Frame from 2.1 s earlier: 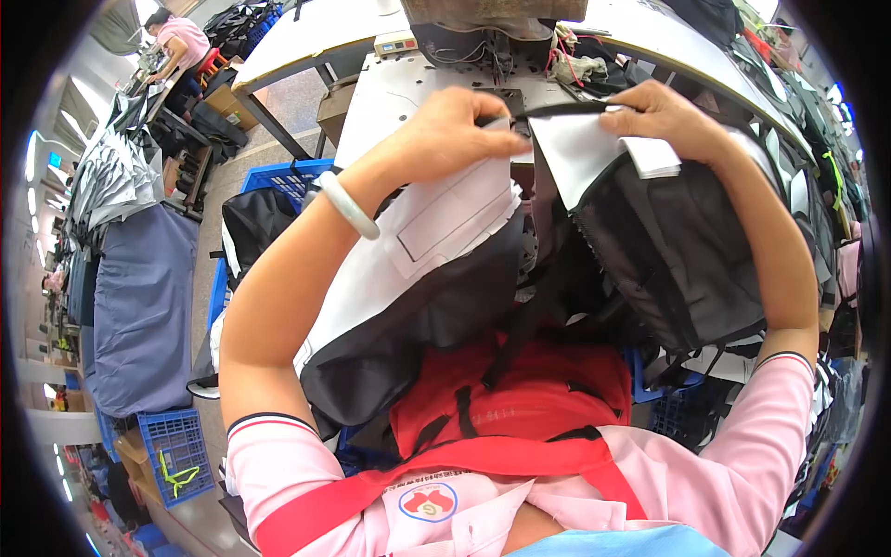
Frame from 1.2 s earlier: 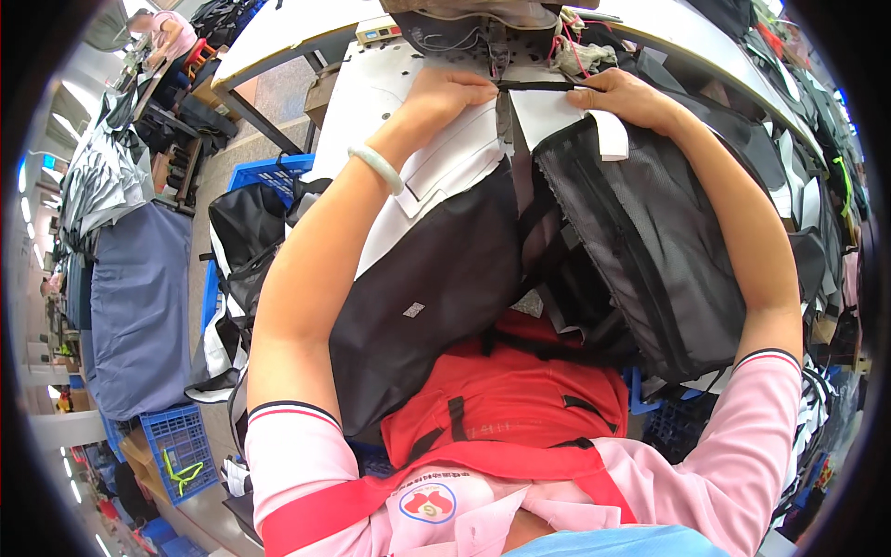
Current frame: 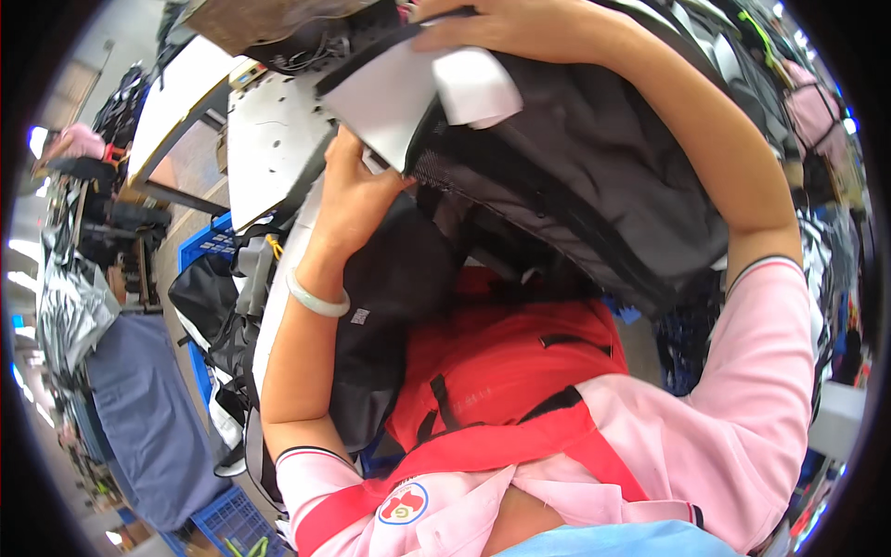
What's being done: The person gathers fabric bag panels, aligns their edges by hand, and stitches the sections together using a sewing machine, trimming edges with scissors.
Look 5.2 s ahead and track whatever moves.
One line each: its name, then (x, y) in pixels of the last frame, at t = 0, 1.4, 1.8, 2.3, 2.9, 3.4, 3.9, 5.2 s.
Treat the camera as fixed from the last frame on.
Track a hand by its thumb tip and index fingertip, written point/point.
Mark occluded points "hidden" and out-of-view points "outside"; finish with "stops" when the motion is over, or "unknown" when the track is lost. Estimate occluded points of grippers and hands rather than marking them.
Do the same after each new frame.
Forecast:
black and grey bag panel with mesh and white band: (571, 160) (681, 0) (655, 20) (613, 28) (637, 30) (631, 19) (622, 8) (622, 8)
black bag panel with white band and logo: (369, 306) (369, 306) (369, 306) (369, 306) (369, 306) (369, 306) (331, 280) (424, 301)
left hand: (413, 168)/(405, 133) (496, 300)/(501, 285) (463, 329)/(467, 317) (466, 332)/(470, 319) (486, 335)/(489, 324) (473, 332)/(476, 321) (413, 291)/(417, 274) (364, 116)/(365, 106)

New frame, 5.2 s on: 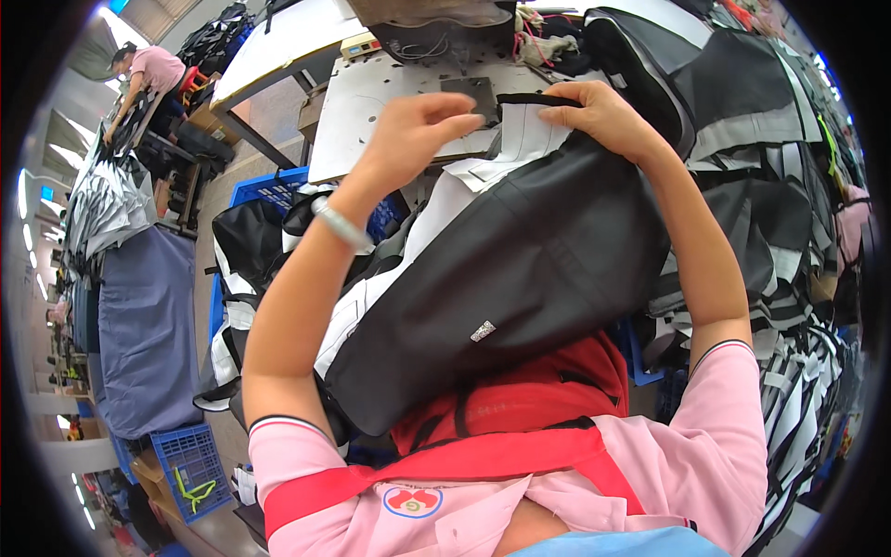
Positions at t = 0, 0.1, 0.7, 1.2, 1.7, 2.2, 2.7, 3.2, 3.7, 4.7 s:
black bag panel with white band and logo: (501, 272) (497, 267) (489, 252) (489, 239) (489, 239) (500, 272) (532, 348) (517, 345) (521, 345) (505, 282)
left hand: (467, 120)/(468, 112) (490, 110)/(488, 103) (461, 87)/(466, 89) (453, 78)/(461, 84) (450, 73)/(459, 74) (462, 134)/(465, 136) (581, 366)/(588, 359) (545, 352)/(556, 345) (469, 263)/(468, 261) (482, 139)/(478, 128)
right hand: (543, 116)/(537, 108) (534, 115)/(528, 111) (502, 98)/(499, 96) (494, 84)/(491, 88) (496, 80)/(493, 76) (553, 119)/(550, 115) (582, 197)/(567, 204) (476, 217)/(478, 228) (526, 243)/(553, 242) (526, 140)/(542, 136)

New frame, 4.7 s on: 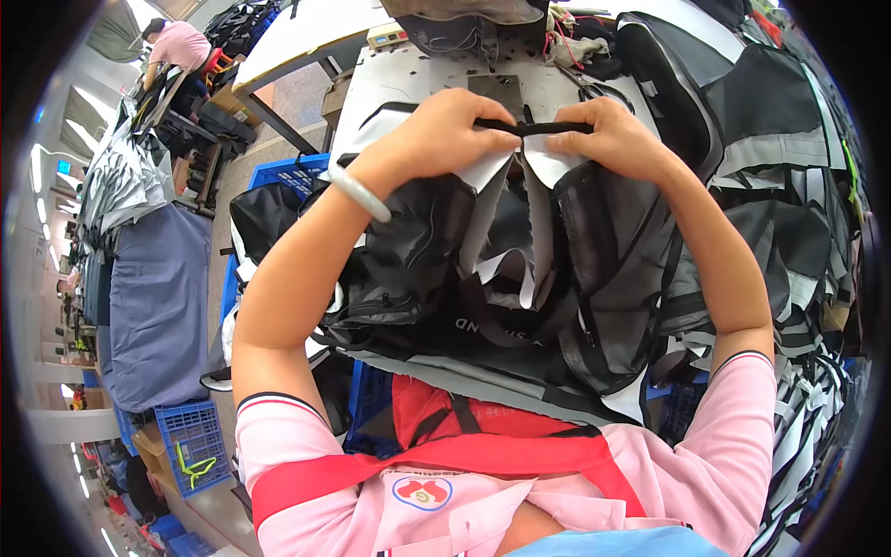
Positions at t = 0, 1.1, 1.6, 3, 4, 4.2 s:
black bag panel with white band and logo: (522, 285) (524, 267) (527, 266) (508, 269) (644, 308) (649, 282)
black bag panel with white band and corner: (265, 230) (265, 230) (265, 230) (273, 333) (315, 346) (348, 299)
left hand: (510, 141)/(505, 129) (481, 77)/(478, 75) (512, 99)/(511, 94) (327, 350)/(325, 342) (580, 195)/(578, 188) (541, 152)/(537, 148)
right hand: (554, 146)/(570, 142) (509, 82)/(515, 82) (584, 69)/(570, 80) (680, 174)/(674, 165) (616, 216)/(616, 200) (602, 172)/(616, 166)

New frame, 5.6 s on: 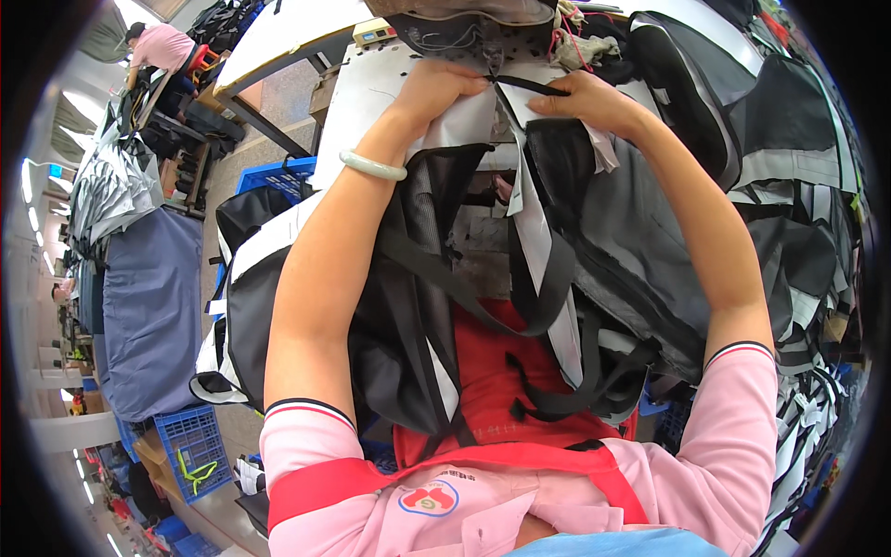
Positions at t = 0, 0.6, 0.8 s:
black bag panel with white band and logo: (620, 258) (658, 291) (705, 270)
black bag panel with white band and corner: (355, 272) (352, 320) (352, 320)
left hand: (484, 85)/(483, 82) (508, 199)/(520, 156) (572, 265)/(573, 161)
right hand: (532, 107)/(541, 107) (682, 122)/(678, 125) unknown

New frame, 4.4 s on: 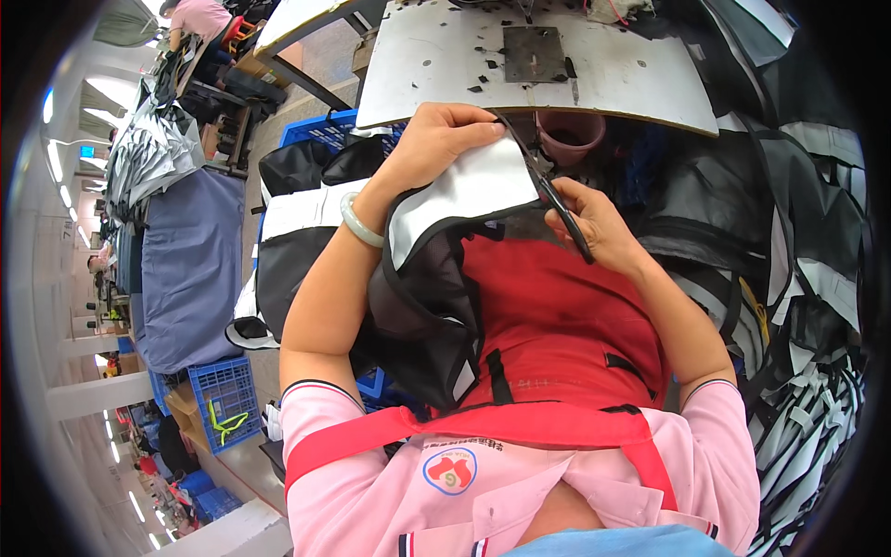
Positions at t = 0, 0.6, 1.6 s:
black bag panel with white band and corner: (404, 278) (402, 278) (412, 212)
black-handled scissors: (554, 198) (642, 69) (650, 60)
left hand: (497, 129)/(499, 133) (500, 135)/(501, 137) (510, 33)/(499, 29)
right hand: (542, 212)/(543, 208) (627, 90)/(641, 65) (501, 50)/(492, 66)

